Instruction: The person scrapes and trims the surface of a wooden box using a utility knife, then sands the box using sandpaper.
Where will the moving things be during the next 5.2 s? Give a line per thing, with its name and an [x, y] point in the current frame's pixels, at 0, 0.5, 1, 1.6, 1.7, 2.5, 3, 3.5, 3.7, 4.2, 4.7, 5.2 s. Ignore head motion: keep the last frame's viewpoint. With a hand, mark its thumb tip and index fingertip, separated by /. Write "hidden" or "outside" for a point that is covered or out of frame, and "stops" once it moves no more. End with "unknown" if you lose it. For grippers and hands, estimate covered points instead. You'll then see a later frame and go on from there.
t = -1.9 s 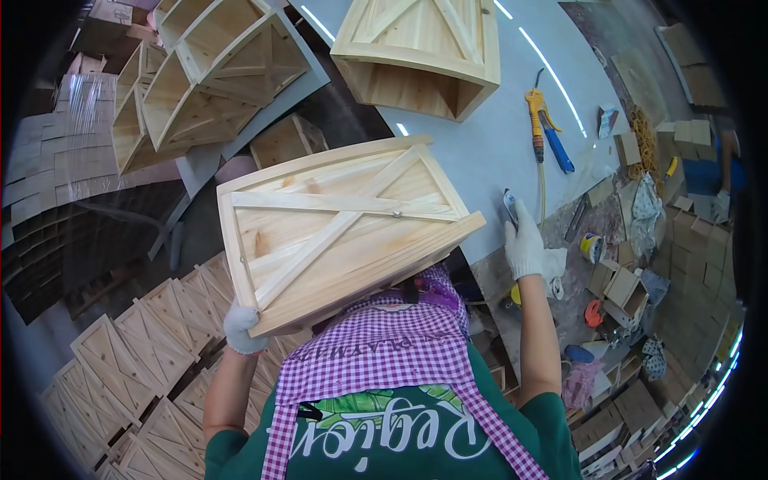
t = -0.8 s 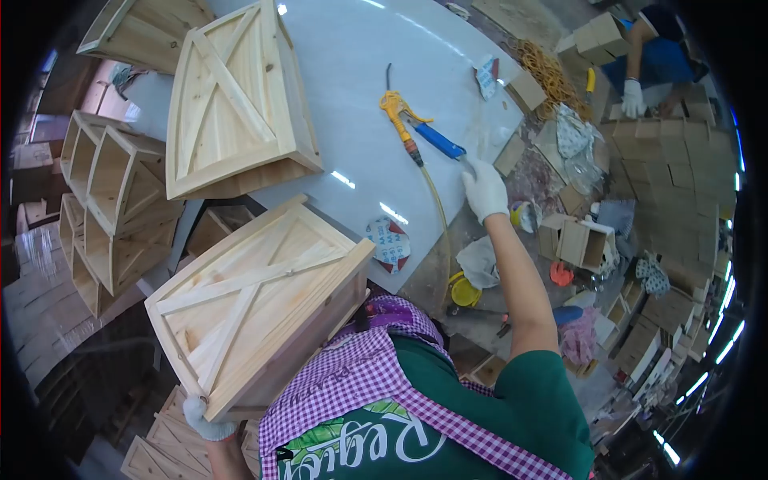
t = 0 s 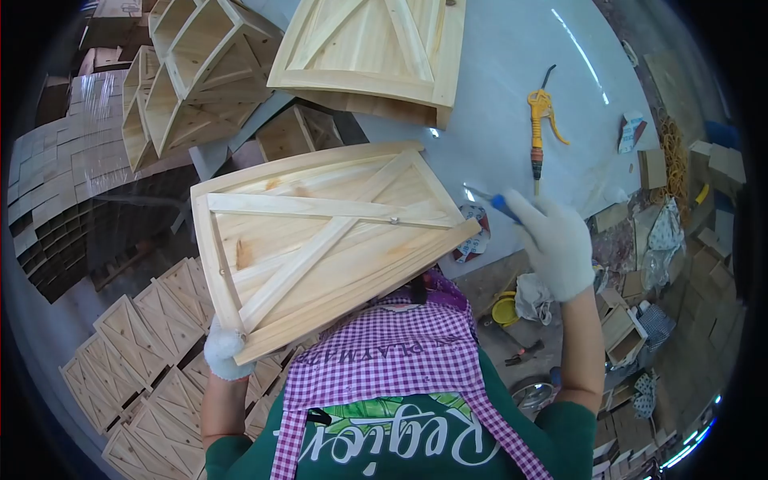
blue utility knife: [499, 205] [446, 170] [432, 162] [442, 165] [442, 164] [442, 170] [442, 163] [446, 178] [445, 164] [450, 167] [446, 162] [463, 148]
left hand: [236, 336]/[247, 281] [244, 339]/[254, 283] [253, 344]/[256, 287] [260, 352]/[257, 291] [260, 353]/[258, 289] [265, 361]/[261, 297] [266, 364]/[260, 300] [270, 362]/[263, 299] [270, 363]/[265, 297] [273, 364]/[266, 298] [272, 362]/[268, 298] [274, 360]/[276, 294]
right hand: [528, 224]/[520, 190] [480, 172]/[454, 161] [459, 160]/[441, 153] [483, 162]/[458, 155] [482, 159]/[456, 152] [482, 159]/[454, 156] [478, 152]/[452, 148] [486, 162]/[460, 159] [481, 153]/[454, 148] [483, 152]/[458, 147] [477, 148]/[452, 145] [486, 158]/[471, 139]

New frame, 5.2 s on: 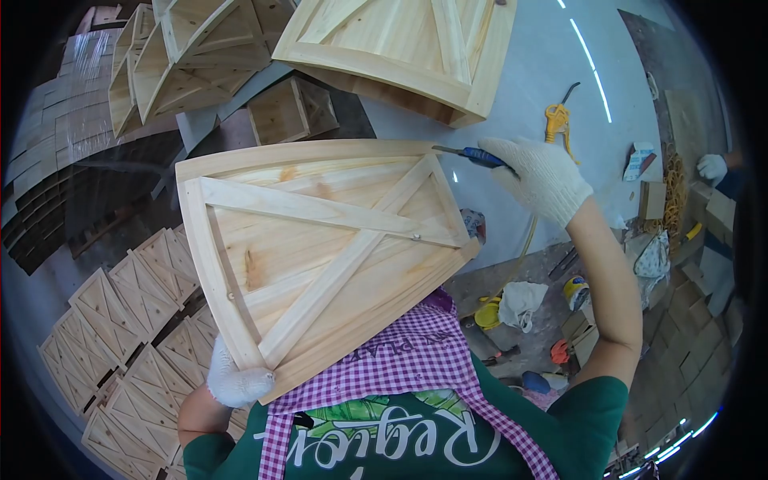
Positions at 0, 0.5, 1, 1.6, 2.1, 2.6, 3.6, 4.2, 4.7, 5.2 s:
wooden box with X-braced sides: [324, 252] [323, 253] [317, 252] [320, 250] [328, 251] [328, 256] [299, 273] [266, 273] [276, 266] [274, 262]
blue utility knife: [480, 156] [472, 158] [487, 160] [470, 166] [485, 164] [470, 170] [528, 172] [528, 172] [517, 163] [519, 261]
round sandpaper disc: [474, 226] [474, 226] [474, 226] [474, 226] [474, 226] [474, 226] [474, 226] [454, 248] stops
left hand: [273, 379]/[269, 297] [295, 394]/[293, 302] [312, 400]/[317, 315] [322, 406]/[324, 335] [326, 400]/[317, 360] [328, 403]/[313, 369] [298, 396]/[302, 306] [298, 388]/[312, 345] [308, 395]/[311, 351] [318, 402]/[322, 350]
right hand: [504, 172]/[491, 150] [497, 165]/[478, 146] [513, 168]/[492, 147] [500, 169]/[476, 151] [510, 165]/[487, 148] [501, 170]/[480, 155] [470, 256]/[472, 221] [474, 253]/[481, 223] [525, 184]/[534, 159] [519, 289]/[526, 246]

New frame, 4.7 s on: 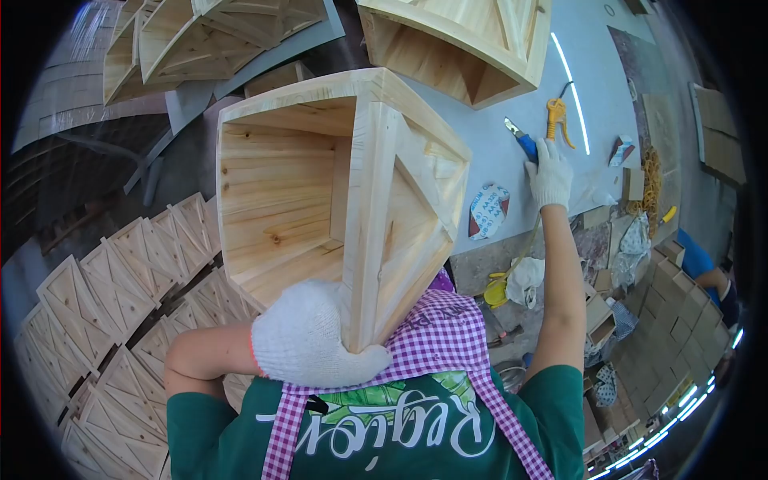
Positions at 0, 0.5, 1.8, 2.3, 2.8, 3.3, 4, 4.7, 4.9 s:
wooden box with X-braced sides: [342, 202] [349, 191] [350, 197] [354, 200] [355, 200] [356, 201] [355, 200] [360, 201] [362, 200]
blue utility knife: [526, 144] [559, 206] [514, 216] [516, 220] [511, 215] [515, 221] [552, 182] [534, 189] [534, 189]
round sandpaper disc: [488, 210] [488, 210] [488, 210] [488, 210] [488, 210] [488, 210] [488, 210] [453, 193] [437, 186]
left hand: [386, 357]/[373, 308] [410, 357]/[395, 300] [428, 364]/[405, 310] [426, 363]/[407, 311] unknown
right hand: [534, 162]/[541, 141] [564, 228]/[564, 193] [533, 229]/[523, 204] [533, 227]/[522, 211] [531, 224]/[519, 205] [535, 229]/[525, 208] [557, 210]/[558, 181] [470, 223]/[479, 202] [518, 221]/[522, 211]

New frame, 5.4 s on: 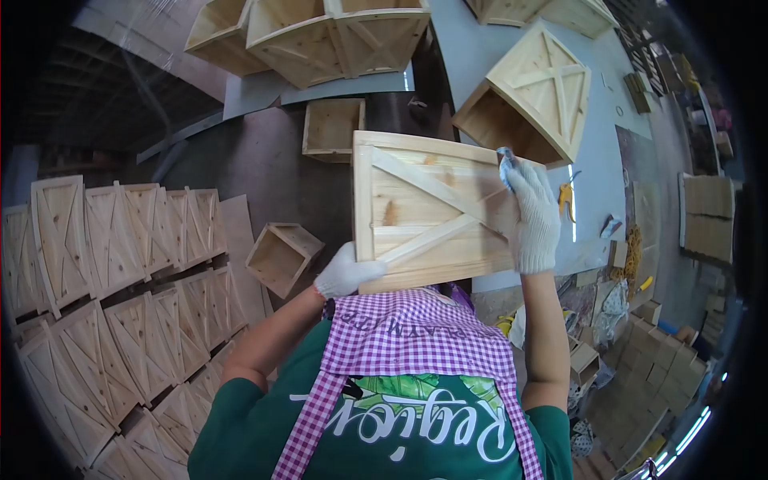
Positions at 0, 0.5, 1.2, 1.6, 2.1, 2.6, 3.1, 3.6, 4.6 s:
wooden box with X-braced sides: [432, 212] [437, 204] [449, 203] [447, 188] [468, 182] [455, 182] [459, 196] [469, 213] [470, 209]
round sandpaper disc: [508, 170] [378, 193] [319, 135] [483, 152] [465, 233] [572, 233] [546, 242] [562, 284] [591, 257]
left hand: [382, 268]/[390, 241] [389, 262]/[403, 233] [387, 247]/[399, 219] [374, 207]/[399, 194] [367, 172]/[390, 172] [356, 155]/[379, 152] [363, 130]/[389, 133] [375, 167]/[392, 169] [377, 165]/[392, 168]
right hand: [513, 193]/[511, 173] [411, 220]/[391, 201] [356, 172]/[336, 148] [473, 214]/[473, 193] [437, 247]/[432, 228] [557, 234]/[561, 227] [541, 239]/[536, 232] [557, 286]/[568, 284] [580, 271]/[580, 252]

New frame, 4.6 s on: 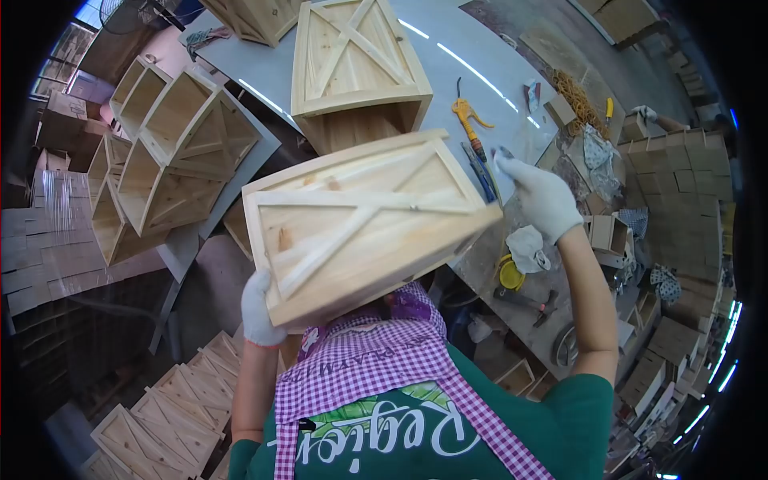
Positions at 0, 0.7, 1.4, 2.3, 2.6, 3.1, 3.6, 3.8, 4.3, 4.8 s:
wooden box with X-braced sides: [366, 226] [372, 248] [385, 226] [383, 212] [380, 208] [387, 203] [391, 199] [385, 201] [414, 209] [405, 218]
round sandpaper disc: [503, 172] [475, 149] [368, 309] [400, 273] [497, 216] [412, 261] [467, 240] [538, 171] [501, 185] [478, 233]
left hand: [262, 269]/[282, 251] [245, 252]/[259, 221] [285, 212]/[296, 205] [294, 211]/[292, 205] [295, 207]/[292, 202] [295, 203]/[294, 199] [306, 195]/[305, 193] [298, 205]/[295, 201] [356, 238]/[350, 223] [362, 235]/[352, 217]
right hand: [513, 183]/[500, 165] [492, 171]/[485, 159] [385, 320]/[376, 313] [418, 278]/[417, 263] [479, 236]/[477, 222] [419, 275]/[408, 261] [483, 237]/[482, 221] [534, 190]/[537, 173] [502, 208]/[492, 188] [448, 269]/[441, 256]

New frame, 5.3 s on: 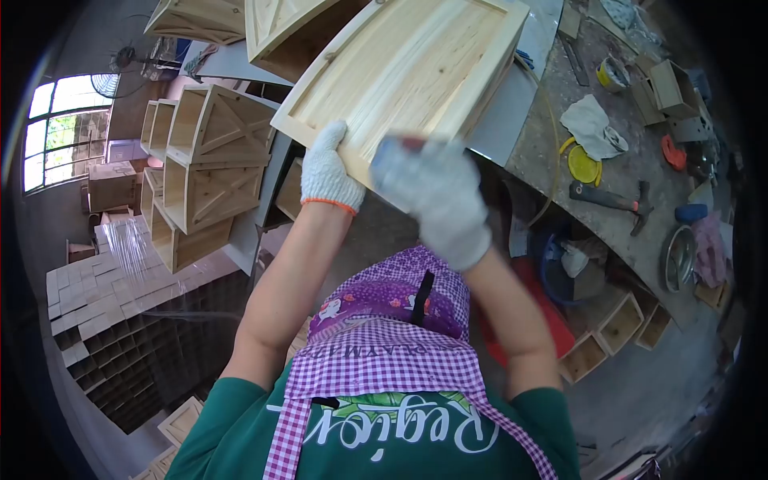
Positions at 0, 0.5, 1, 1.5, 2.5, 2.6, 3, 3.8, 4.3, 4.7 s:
wooden box with X-braced sides: [402, 84] [406, 83] [406, 82] [413, 82] [407, 95] [399, 101] [396, 101] [388, 93] [388, 93] hidden
round sandpaper disc: [396, 158] [403, 142] [384, 190] [485, 222] [304, 19] outside [339, 35] [376, 10] [443, 22] [450, 3]
left hand: [341, 122]/[335, 113] [347, 117]/[340, 110] [345, 110]/[337, 102] [450, 209]/[436, 175] [353, 162]/[339, 135] [346, 167]/[333, 141] [329, 166]/[322, 138] [308, 148]/[303, 134] [310, 151]/[303, 139] unknown
right hand: [424, 172]/[401, 156] [414, 175]/[392, 161] [392, 214]/[380, 186] [483, 248]/[495, 214] [340, 31]/[301, 30] outside [361, 40]/[333, 46] [401, 15]/[376, 9] [442, 1]/[437, 6] outside

